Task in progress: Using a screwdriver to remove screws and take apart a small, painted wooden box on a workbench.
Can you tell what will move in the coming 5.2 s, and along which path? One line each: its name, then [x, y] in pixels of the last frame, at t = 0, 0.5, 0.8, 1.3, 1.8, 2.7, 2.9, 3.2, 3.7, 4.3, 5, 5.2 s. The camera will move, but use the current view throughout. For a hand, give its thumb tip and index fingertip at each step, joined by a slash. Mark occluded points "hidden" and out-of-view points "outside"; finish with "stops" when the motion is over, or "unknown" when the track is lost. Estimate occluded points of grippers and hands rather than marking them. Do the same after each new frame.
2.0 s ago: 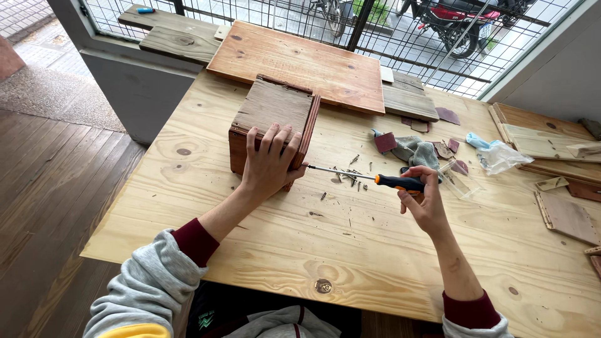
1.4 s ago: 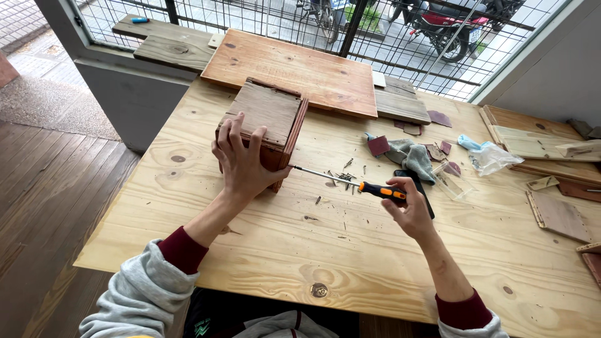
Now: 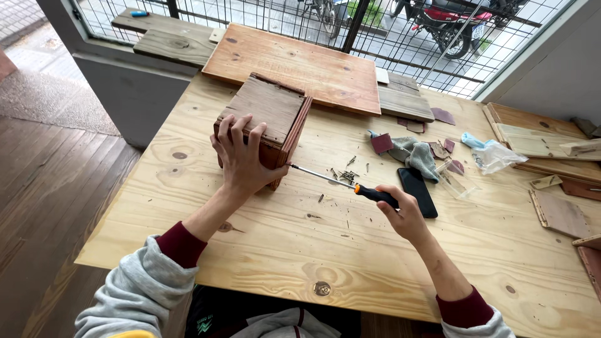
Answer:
black and orange screwdriver: [357, 189] [352, 195] [354, 196] [349, 201] [353, 205] [350, 208] [349, 212] [352, 209] [353, 207] [356, 208] [356, 210] [357, 205]
left hand: [285, 161]/[262, 127] [282, 161]/[261, 125] [283, 162]/[262, 127] [279, 165]/[261, 126] [282, 172]/[266, 134] [280, 175]/[269, 133] [283, 174]/[270, 134] [284, 175]/[270, 135] [281, 174]/[271, 135] [290, 173]/[274, 137] stops
right hand: [377, 200]/[375, 187] [379, 200]/[368, 201] [368, 210]/[370, 197] [363, 212]/[361, 200] [364, 218]/[363, 204] [358, 218]/[360, 202] [363, 219]/[358, 209] [360, 219]/[361, 207] [359, 218]/[362, 206] [364, 218]/[365, 208] [362, 221]/[357, 208] [363, 214]/[361, 200]

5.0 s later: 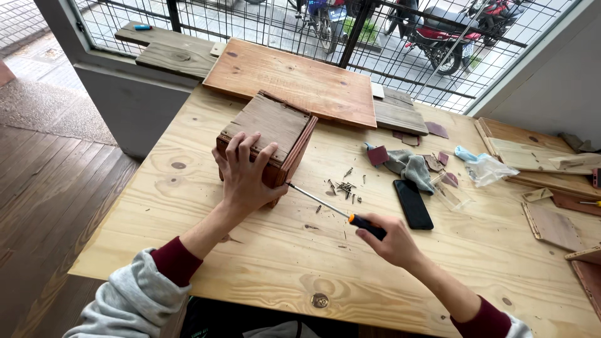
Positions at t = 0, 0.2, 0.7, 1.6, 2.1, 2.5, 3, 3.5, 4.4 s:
black and orange screwdriver: [351, 219] [353, 214] [353, 212] [353, 211] [355, 207] [351, 207] stops
right hand: [357, 230]/[353, 217] [359, 223]/[357, 208] [357, 218]/[354, 209] [354, 221]/[356, 207] [362, 216]/[361, 204] [368, 218]/[359, 204] [378, 209]/[370, 205] [375, 218]/[363, 226] [383, 212]/[366, 213]

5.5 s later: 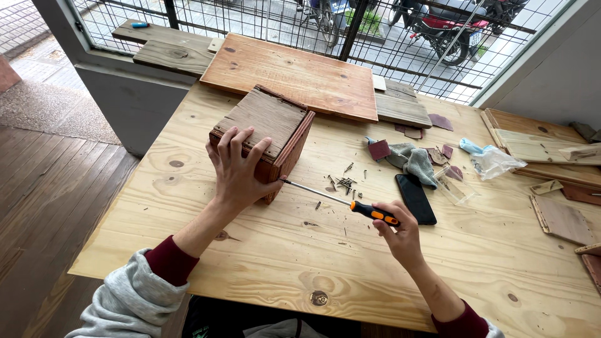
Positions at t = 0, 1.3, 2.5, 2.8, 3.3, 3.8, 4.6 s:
left hand: [284, 182]/[267, 141] [280, 180]/[276, 145] [282, 177]/[281, 180] [283, 174]/[280, 179] [280, 178]/[279, 182] [282, 171]/[282, 175] [281, 173]/[284, 173]
right hand: [373, 219]/[375, 204] [388, 213]/[390, 201] [379, 221]/[387, 209] [382, 219]/[387, 209] [382, 226]/[390, 217] [385, 227]/[392, 220] [386, 228]/[392, 223]

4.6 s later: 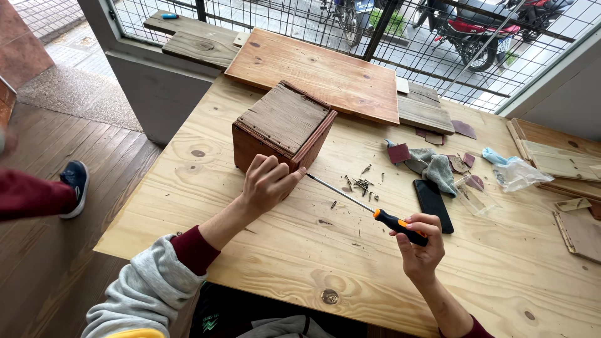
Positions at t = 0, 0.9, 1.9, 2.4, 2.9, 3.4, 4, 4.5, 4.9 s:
left hand: [301, 170]/[304, 170] [300, 170]/[279, 134] [301, 172]/[279, 134] [301, 171]/[280, 133] [299, 169]/[280, 134] [299, 169]/[280, 134] [298, 174]/[280, 141] stops
right hand: [402, 233]/[409, 228] [406, 228]/[409, 215] [413, 221]/[420, 208] [396, 228]/[413, 208] [407, 223]/[416, 207] [408, 224]/[412, 209] [395, 229]/[407, 213] [407, 223]/[399, 221] [408, 221]/[404, 209]

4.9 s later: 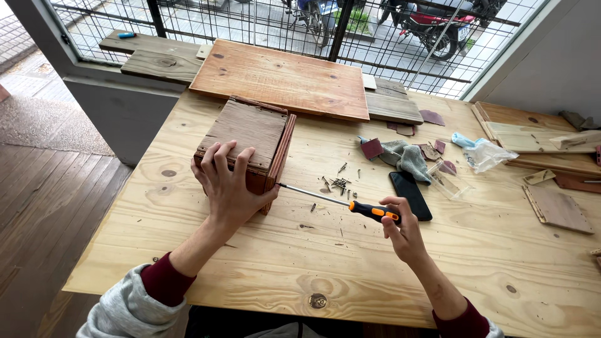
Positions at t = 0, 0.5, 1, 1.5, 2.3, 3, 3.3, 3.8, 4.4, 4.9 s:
left hand: [277, 186]/[250, 152] [282, 186]/[255, 153] [278, 189]/[260, 153] [278, 186]/[261, 152] [275, 185]/[263, 154] [276, 185]/[253, 150] [279, 186]/[257, 153] stops
right hand: [386, 216]/[382, 205] [381, 217]/[382, 208] [379, 220]/[379, 205] [379, 219]/[385, 205] [379, 219]/[385, 208] [382, 219]/[378, 212] [376, 220]/[382, 209] [383, 216]/[373, 220] [381, 213]/[376, 224] [378, 220]/[383, 208]

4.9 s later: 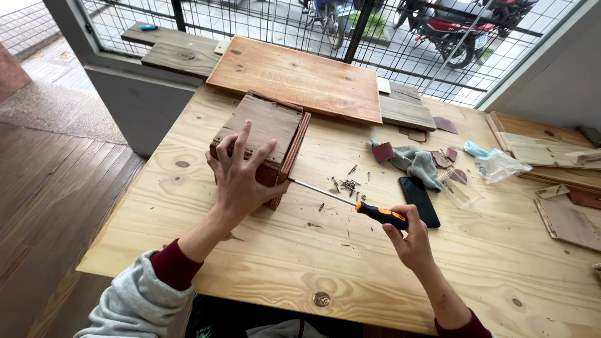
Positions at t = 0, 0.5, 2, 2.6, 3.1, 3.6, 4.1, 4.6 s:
right hand: [387, 222]/[393, 211] [391, 219]/[384, 222] [388, 225]/[392, 212] [381, 223]/[385, 209] [387, 223]/[383, 220] [380, 226]/[382, 219] [370, 230]/[375, 210] [367, 226]/[367, 215]

